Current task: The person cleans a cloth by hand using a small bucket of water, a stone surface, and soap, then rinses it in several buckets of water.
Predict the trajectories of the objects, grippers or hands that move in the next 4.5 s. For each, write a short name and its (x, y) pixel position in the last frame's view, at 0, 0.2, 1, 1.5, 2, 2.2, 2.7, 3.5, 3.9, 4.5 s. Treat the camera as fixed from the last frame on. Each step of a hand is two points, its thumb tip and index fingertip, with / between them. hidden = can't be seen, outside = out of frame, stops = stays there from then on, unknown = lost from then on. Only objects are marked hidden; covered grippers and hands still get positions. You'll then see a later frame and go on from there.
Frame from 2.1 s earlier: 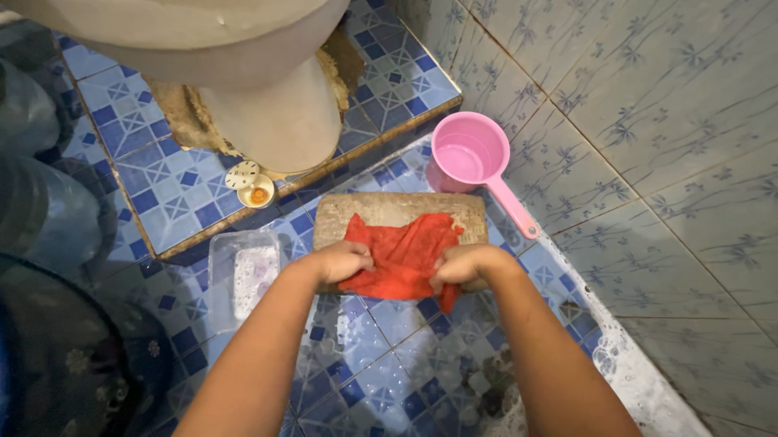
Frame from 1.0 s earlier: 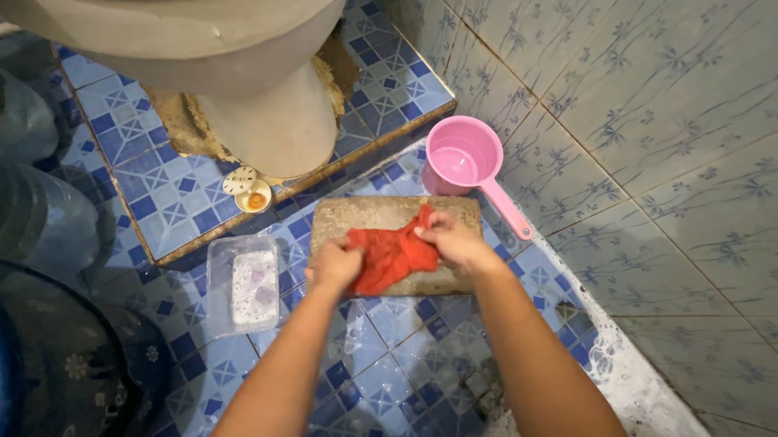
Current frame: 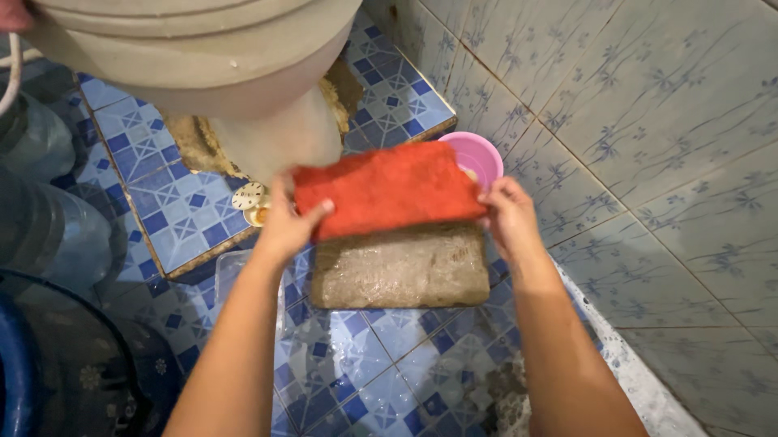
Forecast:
red cloth: (387, 189) (394, 256) (408, 241) (387, 240) (400, 236) (400, 266) (399, 264) (410, 214) (425, 265) (421, 260)
left hand: (335, 206)/(304, 165) (345, 295)/(345, 258) (370, 217)/(379, 221) (357, 244)/(352, 234) (363, 240)/(356, 216) (362, 239)/(355, 214) (360, 239)/(354, 214) (361, 240)/(356, 214) (362, 241)/(357, 215) (353, 241)/(354, 214)
right hand: (483, 194)/(494, 193) (455, 277)/(458, 253) (442, 218)/(436, 220) (385, 269)/(388, 247) (375, 233)/(379, 228) (376, 268)/(383, 262) (371, 259)/(380, 259) (367, 211)/(376, 208) (371, 263)/(379, 261) (369, 265)/(377, 263)

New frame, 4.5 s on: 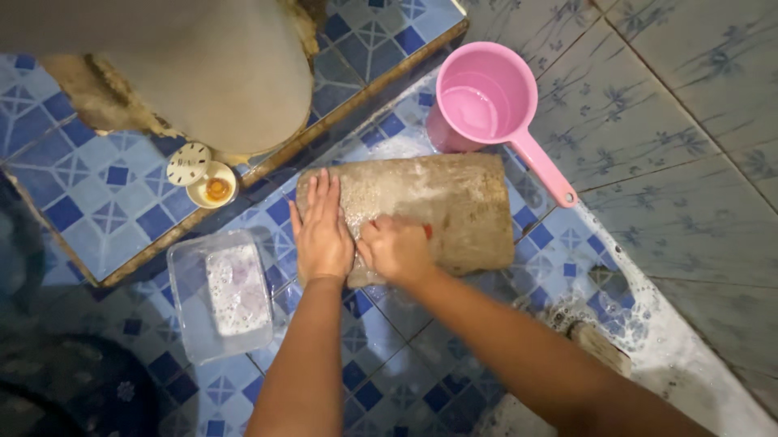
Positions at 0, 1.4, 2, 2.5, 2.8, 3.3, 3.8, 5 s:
red cloth: (425, 232) (403, 218) (409, 240) (423, 254) (404, 200) (434, 228) (455, 249) (429, 237)
left hand: (336, 213)/(333, 176) (324, 204)/(311, 170) (326, 208)/(315, 175) (326, 208)/(318, 178) (331, 209)/(323, 178) (354, 223)/(346, 197) (343, 216)/(313, 194) (350, 230)/(341, 218)
right hand: (359, 242)/(370, 239) (342, 224)/(349, 224) (349, 250)/(357, 247) (355, 262)/(365, 258) (339, 194)/(349, 198) (368, 236)/(377, 231) (382, 255)/(395, 248) (361, 238)/(372, 240)

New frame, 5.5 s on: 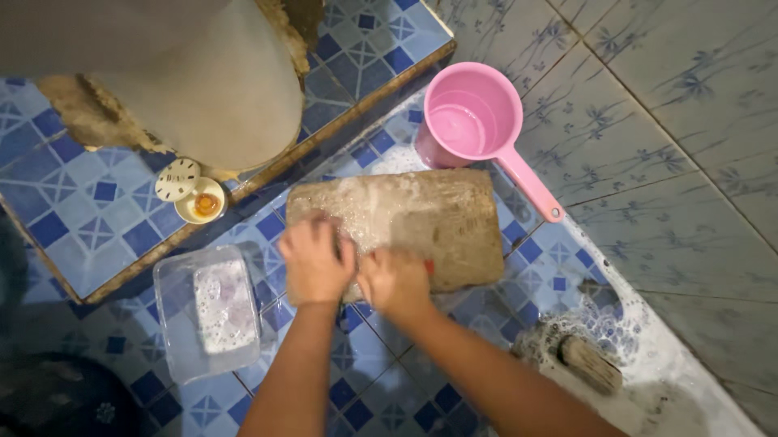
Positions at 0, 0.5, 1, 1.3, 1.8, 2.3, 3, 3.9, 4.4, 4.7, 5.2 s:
red cloth: (427, 267) (410, 201) (443, 190) (443, 257) (426, 255) (422, 209) (380, 164) (384, 246) (338, 232) (329, 224) (394, 230)
left hand: (346, 237)/(337, 224) (330, 225)/(321, 214) (342, 228)/(333, 213) (344, 232)/(335, 220) (326, 228)/(321, 205) (337, 223)/(334, 206) (361, 232)/(347, 195) (317, 238)/(324, 235) (271, 215)/(286, 202) (290, 222)/(282, 199) (297, 222)/(302, 194)
right hand: (360, 273)/(369, 265) (345, 197)/(358, 193) (381, 166)/(392, 167) (376, 270)/(387, 264) (356, 261)/(368, 252) (356, 204)/(367, 204) (381, 149)/(376, 156) (439, 218)/(431, 221) (403, 201)/(391, 200) (318, 249)/(337, 199) (325, 223)/(334, 216)

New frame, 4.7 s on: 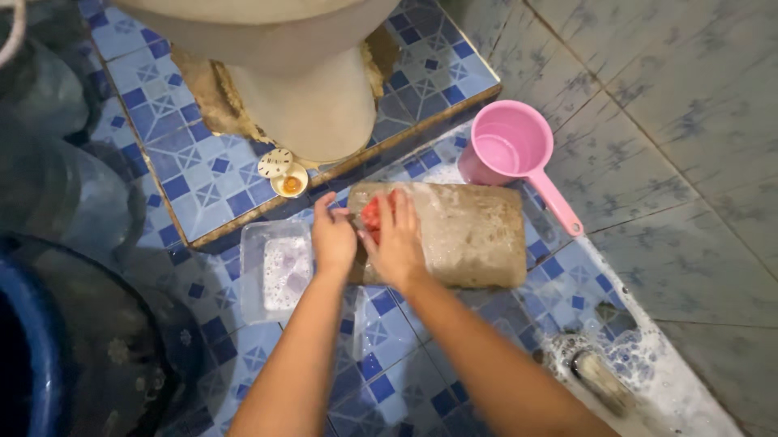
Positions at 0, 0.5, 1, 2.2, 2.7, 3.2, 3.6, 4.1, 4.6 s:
red cloth: (373, 215) (423, 231) hidden hidden hidden (427, 208) hidden hidden hidden
left hand: (339, 215)/(334, 196) (345, 215)/(352, 193) (349, 222)/(364, 200) (352, 229)/(368, 206) stops
right hand: (362, 235)/(382, 195) (366, 220)/(374, 215) (368, 263)/(369, 252) (380, 195)/(384, 188) (369, 212)/(376, 204) (369, 223)/(374, 216) (369, 268)/(375, 261) (380, 234)/(383, 226) (373, 252)/(380, 244)

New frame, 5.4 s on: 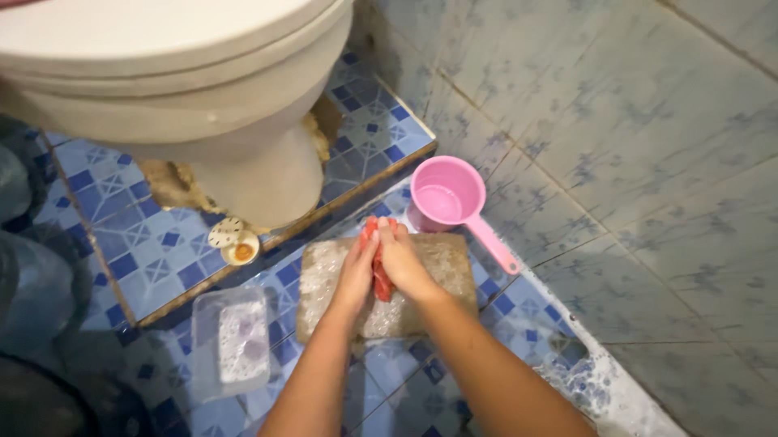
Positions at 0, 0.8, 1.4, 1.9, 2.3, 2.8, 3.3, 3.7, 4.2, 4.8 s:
red cloth: (379, 265) (386, 224) (391, 266) (394, 294) (382, 273) (374, 296) (384, 266) (408, 235) (405, 268) (366, 277)
pink plastic water dipper: (446, 194) (437, 195) (381, 268) (390, 278) (390, 278) (386, 277) (388, 300) stops
left hand: (372, 236)/(385, 230) (372, 219)/(373, 204) (387, 293)/(388, 271) (394, 270)/(390, 261) (371, 260)/(348, 249) (354, 255)/(358, 247) (381, 286)/(367, 211) (412, 260)/(405, 187) (400, 230)/(408, 228) (394, 216)/(392, 235)
right hand: (385, 218)/(382, 226) (471, 241)/(478, 224) (430, 275)/(425, 250) (396, 277)/(385, 247) (408, 247)/(404, 235) (363, 287)/(371, 280) (373, 240)/(372, 237) (415, 211)/(392, 229) (395, 233)/(380, 236) (371, 271)/(372, 266)

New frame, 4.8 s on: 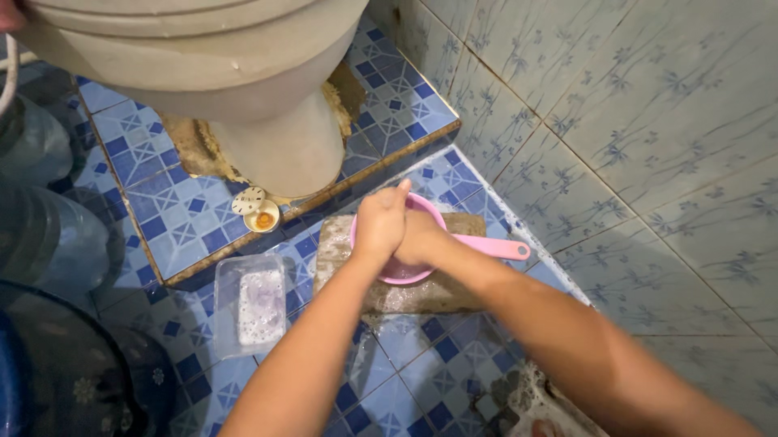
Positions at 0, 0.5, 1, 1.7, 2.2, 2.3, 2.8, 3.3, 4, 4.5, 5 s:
red cloth: (375, 242) (346, 248) (264, 254) outside hidden hidden hidden hidden hidden hidden hidden
pink plastic water dipper: (400, 240) (400, 240) (320, 280) outside hidden hidden hidden hidden hidden hidden hidden
left hand: (405, 184)/(403, 205) (310, 194)/(325, 222) (197, 216)/(227, 244) outside unknown
right hand: (380, 240)/(382, 235) (439, 279)/(417, 217) (375, 292)/(361, 285) (204, 325)/(208, 298) unknown

